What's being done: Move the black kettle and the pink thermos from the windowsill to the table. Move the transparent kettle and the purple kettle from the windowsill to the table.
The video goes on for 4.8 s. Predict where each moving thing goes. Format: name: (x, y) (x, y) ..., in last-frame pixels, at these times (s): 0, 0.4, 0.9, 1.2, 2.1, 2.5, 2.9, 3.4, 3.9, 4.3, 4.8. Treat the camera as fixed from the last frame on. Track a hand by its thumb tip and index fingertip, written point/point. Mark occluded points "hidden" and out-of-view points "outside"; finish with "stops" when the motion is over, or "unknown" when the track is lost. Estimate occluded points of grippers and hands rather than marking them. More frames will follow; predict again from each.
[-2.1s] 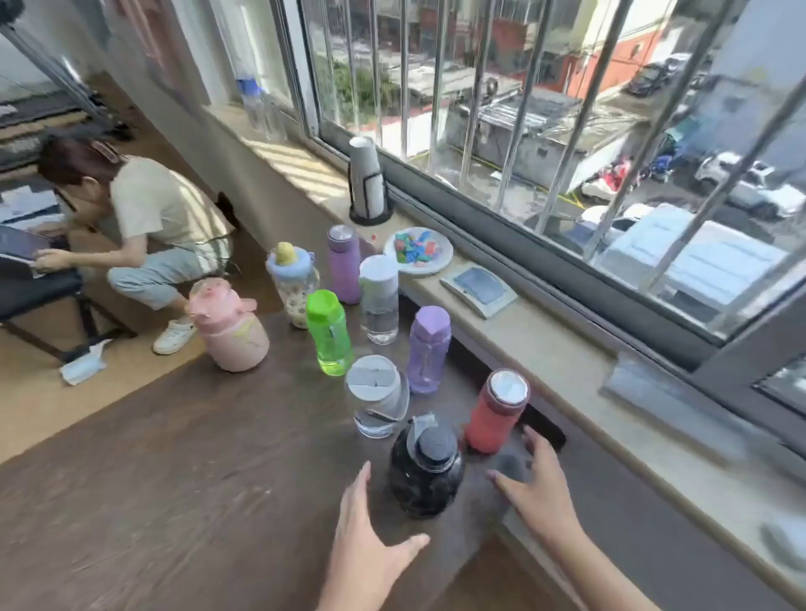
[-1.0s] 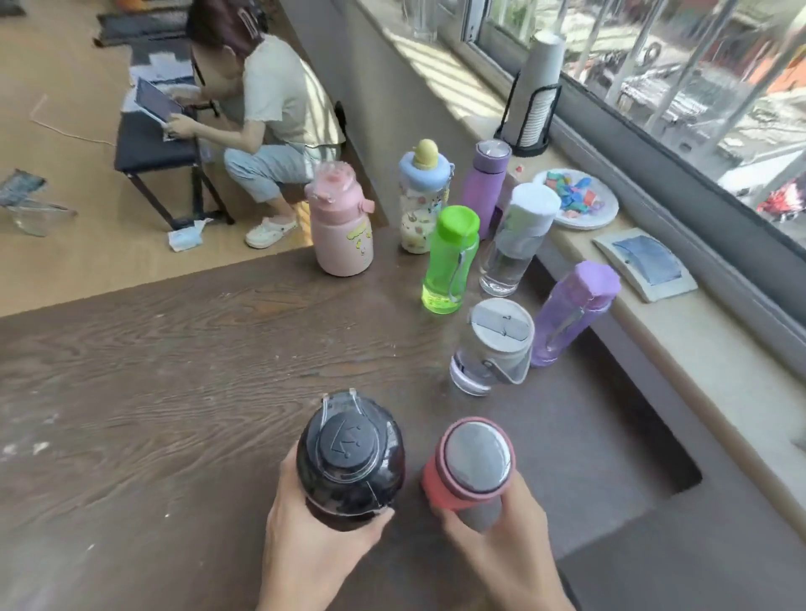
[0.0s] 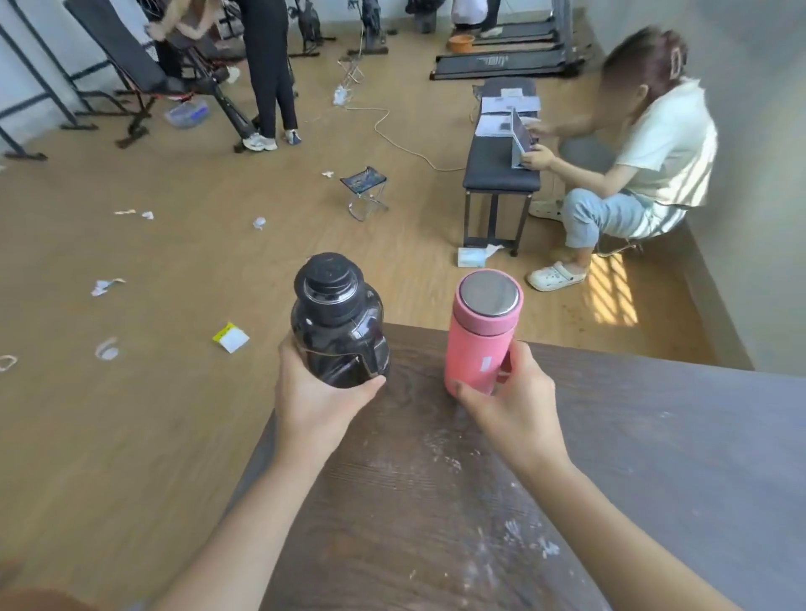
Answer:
clear bottle with grey lid and handle: outside outside outside outside outside outside (614, 610) (311, 479) (297, 444) (294, 448) (292, 451)
translucent purple bottle: hidden hidden hidden hidden hidden hidden outside (509, 498) (468, 494) (467, 492) (461, 500)
left hand: (385, 380)/(317, 330) (386, 378)/(321, 326) (475, 469)/(428, 421) outside outside outside outside/(606, 600) (369, 546)/(310, 494) (343, 514)/(302, 466) (348, 520)/(289, 465) outside
right hand: (455, 384)/(484, 364) (451, 385)/(481, 358) (553, 448)/(585, 403) outside outside outside outside (467, 555)/(503, 505) (436, 546)/(474, 503) (433, 562)/(476, 484) outside

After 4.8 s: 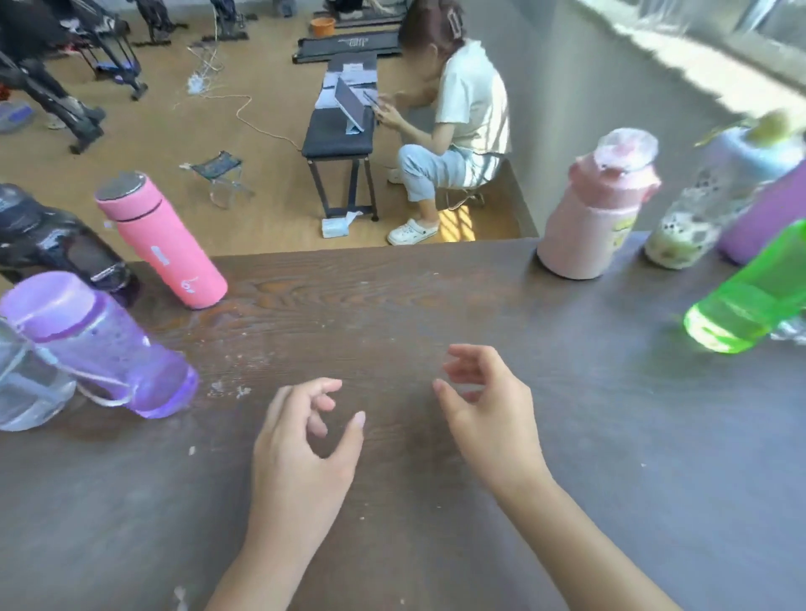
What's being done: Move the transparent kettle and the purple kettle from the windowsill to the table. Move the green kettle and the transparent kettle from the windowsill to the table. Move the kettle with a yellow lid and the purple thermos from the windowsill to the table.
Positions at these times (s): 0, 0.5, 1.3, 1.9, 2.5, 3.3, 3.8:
green bottle: (753, 299) (753, 299) (631, 305) (56, 481) outside outside outside
clear bottle with white lid: (790, 329) (790, 329) (726, 316) (241, 387) (53, 490) (44, 512) (44, 512)
left hand: (356, 423)/(343, 391) (788, 357)/(729, 282) (674, 360)/(632, 339) (159, 506)/(101, 506) outside outside (580, 415)/(549, 364)
right hand: (439, 381)/(450, 351) outside (743, 362)/(780, 334) (206, 487)/(252, 418) outside/(56, 517) (148, 575)/(180, 459) (608, 391)/(626, 358)

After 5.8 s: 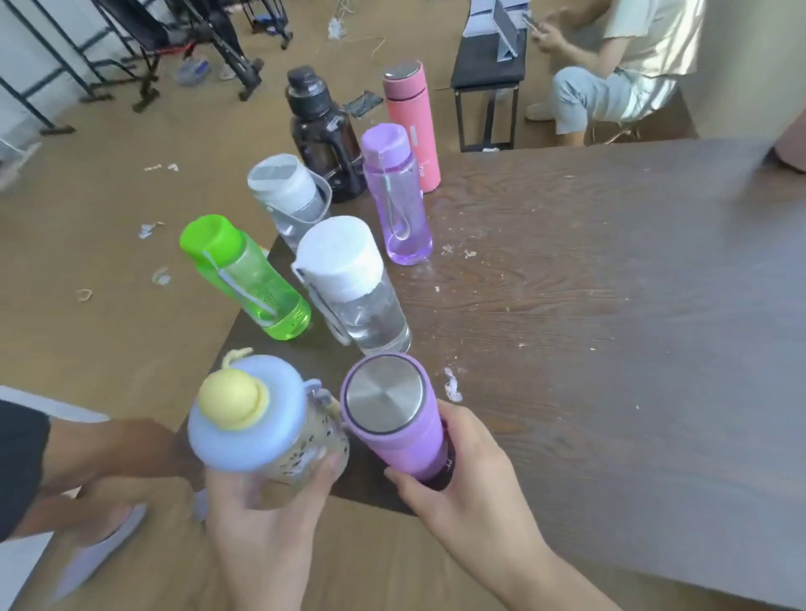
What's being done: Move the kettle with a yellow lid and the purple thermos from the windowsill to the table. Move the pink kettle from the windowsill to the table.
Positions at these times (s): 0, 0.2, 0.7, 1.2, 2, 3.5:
patterned bottle with blue and yellow lid: (270, 422) (199, 402) (175, 383) (166, 388) hidden hidden
purple thermos with steel top: (399, 421) (327, 397) (318, 398) (305, 408) hidden hidden
wide pink kettle with clear dome cap: (793, 142) (793, 142) (793, 142) (793, 142) (802, 129) (494, 164)
left hand: (354, 448)/(261, 411) (267, 431)/(207, 407) (246, 409)/(188, 383) (463, 493)/(488, 476) outside (525, 182)/(480, 145)
right hand: (397, 476)/(410, 408) (333, 454)/(351, 397) (316, 452)/(346, 397) (490, 429)/(525, 368) outside (532, 181)/(540, 135)

